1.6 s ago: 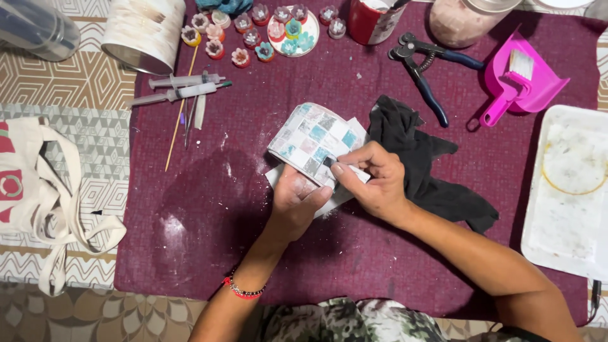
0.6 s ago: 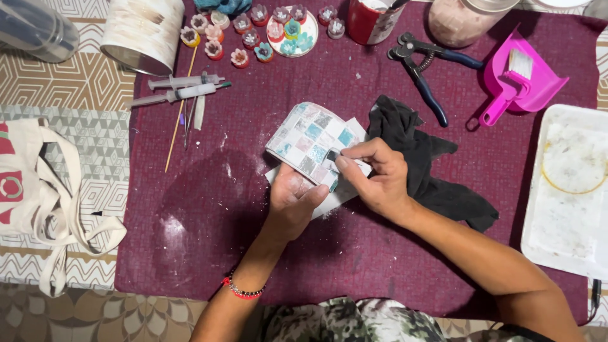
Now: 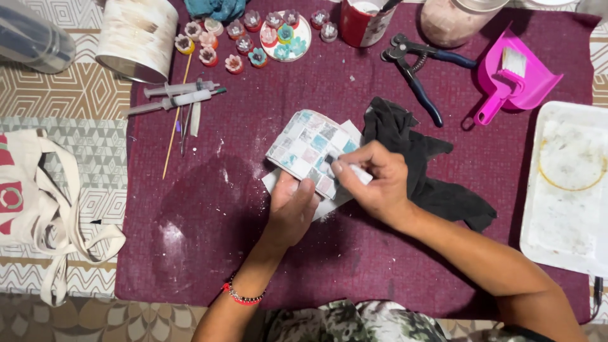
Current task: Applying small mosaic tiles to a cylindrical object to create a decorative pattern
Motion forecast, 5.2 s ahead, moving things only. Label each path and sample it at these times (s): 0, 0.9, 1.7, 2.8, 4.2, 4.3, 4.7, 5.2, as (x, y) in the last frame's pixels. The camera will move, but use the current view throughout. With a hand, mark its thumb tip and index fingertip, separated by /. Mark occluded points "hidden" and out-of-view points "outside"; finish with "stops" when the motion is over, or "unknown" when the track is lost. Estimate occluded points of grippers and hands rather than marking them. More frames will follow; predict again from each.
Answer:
small scraper blade with white wrap: (348, 169) (358, 151) (361, 148) (361, 153) (362, 149) (366, 142) stops
right hand: (335, 163)/(340, 159) (347, 146)/(353, 141) (351, 143)/(357, 136) (349, 148)/(356, 141) (351, 147)/(358, 141) (355, 139)/(362, 134) (353, 145)/(360, 139) (353, 140)/(360, 135)

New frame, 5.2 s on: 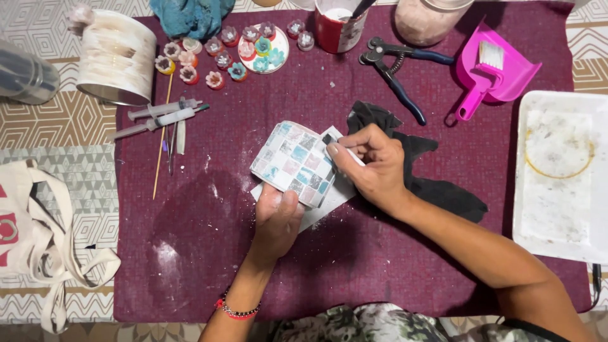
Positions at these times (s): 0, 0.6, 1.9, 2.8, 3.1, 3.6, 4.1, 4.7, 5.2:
mosaic-tiled cylindrical pot: (294, 162) (294, 162) (292, 161) (296, 162) (296, 163) (296, 161) (288, 170) (275, 156) (290, 168)
small scraper blade with white wrap: (344, 150) (345, 151) (344, 156) (346, 148) (349, 145) (346, 147) (345, 140) (350, 130) (341, 148)
left hand: (298, 193)/(292, 154) (292, 193)/(289, 155) (290, 191)/(292, 156) (296, 193)/(293, 153) (297, 195)/(292, 156) (297, 191)/(296, 153) (283, 189)/(292, 163) (309, 185)/(299, 186) (306, 196)/(292, 181)
right hand: (333, 147)/(340, 142) (335, 148)/(342, 142) (333, 154)/(339, 147) (337, 146)/(344, 140) (340, 142)/(346, 136) (340, 145)/(348, 138) (339, 141)/(341, 126) (342, 131)/(341, 119) (334, 151)/(335, 136)

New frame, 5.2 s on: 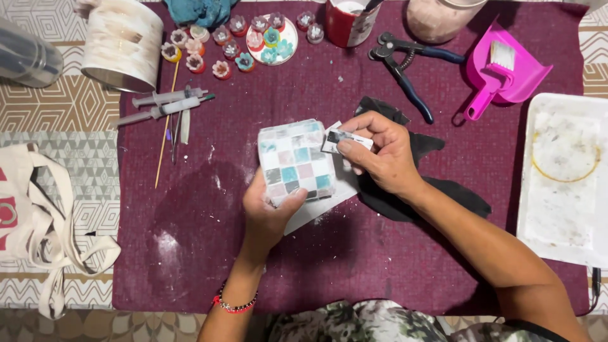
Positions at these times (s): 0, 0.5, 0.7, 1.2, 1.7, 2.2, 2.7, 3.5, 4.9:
small scraper blade with white wrap: (347, 143) (347, 150) (347, 159) (347, 160) (355, 151) (354, 159) (354, 150) (351, 144) (348, 154)
left hand: (310, 190)/(296, 174) (310, 190)/(298, 172) (311, 189)/(299, 171) (309, 189)/(296, 168) (308, 191)/(297, 170) (310, 188)/(296, 168) (310, 190)/(296, 169) (302, 185)/(293, 163) (304, 188)/(296, 143)
right hand: (340, 146)/(341, 130) (335, 150)/(336, 139) (333, 160)/(335, 149) (334, 163)/(334, 155) (344, 152)/(346, 142) (344, 158)/(343, 148) (345, 148)/(344, 138) (344, 149)/(344, 132) (337, 156)/(340, 137)

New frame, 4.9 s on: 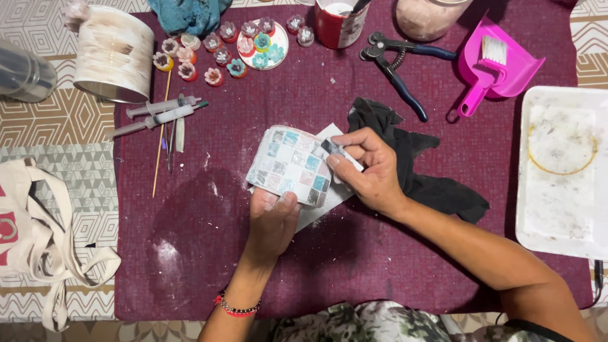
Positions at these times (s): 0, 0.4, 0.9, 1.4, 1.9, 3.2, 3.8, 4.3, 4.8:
small scraper blade with white wrap: (342, 156) (342, 151) (342, 152) (347, 144) (334, 177) (336, 161) (332, 167) (342, 152) (326, 184)
left hand: (298, 192)/(289, 147) (303, 192)/(292, 146) (302, 194)/(292, 146) (304, 194)/(296, 145) (315, 199)/(304, 149) (312, 205)/(298, 160) (314, 208)/(297, 161) (312, 207)/(297, 163) (311, 206)/(293, 159)
right hand: (331, 158)/(334, 139) (332, 156)/(336, 135) (330, 157)/(333, 136) (337, 146)/(341, 128) (323, 183)/(326, 165) (326, 167)/(330, 149) (320, 175)/(323, 155) (335, 157)/(342, 142) (317, 193)/(323, 176)

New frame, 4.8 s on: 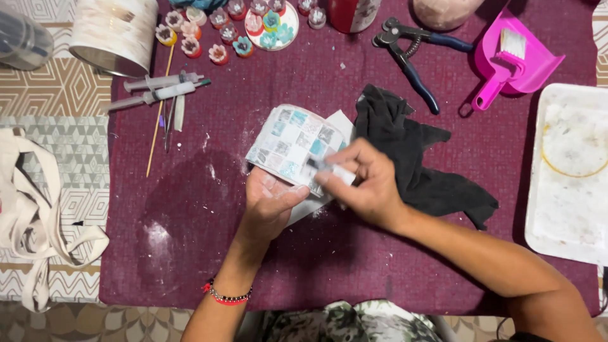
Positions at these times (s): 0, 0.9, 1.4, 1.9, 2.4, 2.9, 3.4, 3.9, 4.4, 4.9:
small scraper blade with white wrap: (331, 171) (330, 167) (331, 173) (330, 169) (333, 167) (331, 165) (328, 174) (334, 151) (324, 154) (294, 148)
left hand: (314, 191)/(298, 141) (313, 189)/(303, 143) (313, 191)/(309, 147) (309, 188)/(304, 142) (310, 187)/(303, 144) (310, 187)/(303, 147) (313, 191)/(309, 142) (316, 201)/(308, 159) (292, 172)/(293, 143) (299, 182)/(291, 140)
right hand: (321, 179)/(328, 162) (320, 172)/(326, 159) (324, 174)/(326, 161) (323, 173)/(325, 160) (326, 172)/(330, 159) (322, 173)/(327, 157) (319, 175)/(319, 163) (327, 159)/(329, 137) (319, 163)/(319, 138) (288, 149)/(288, 138)

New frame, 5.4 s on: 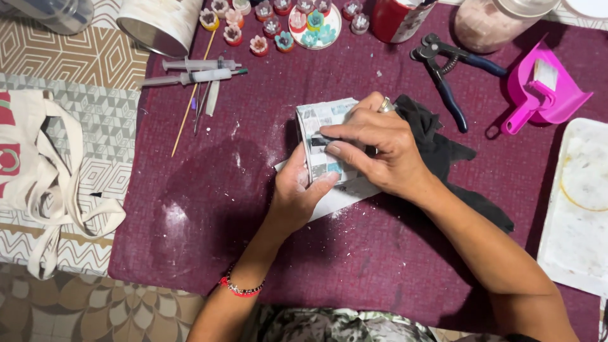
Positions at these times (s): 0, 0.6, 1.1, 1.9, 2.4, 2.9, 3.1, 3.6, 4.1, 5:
mosaic-tiled cylindrical pot: (330, 141) (330, 139) (331, 140) (332, 139) (332, 139) (332, 139) (331, 139) (333, 150) (338, 154) (335, 150)
small scraper blade with white wrap: (334, 144) (338, 148) (338, 150) (342, 145) (342, 147) (339, 148) (339, 153) (352, 143) (374, 117) (385, 120)
left hand: (334, 171)/(328, 137) (335, 172)/(329, 134) (335, 172)/(330, 134) (338, 172)/(331, 134) (337, 175)/(332, 137) (337, 175)/(332, 137) (339, 174)/(332, 136) (295, 160)/(318, 176) (319, 160)/(336, 158) (322, 169)/(333, 128)
right hand: (329, 146)/(323, 132) (332, 151)/(325, 143) (331, 151)/(323, 141) (336, 146)/(332, 138) (335, 150)/(331, 141) (330, 150)/(325, 140) (330, 154)/(325, 147) (344, 141)/(341, 130) (374, 112)/(369, 97) (392, 112)/(396, 87)

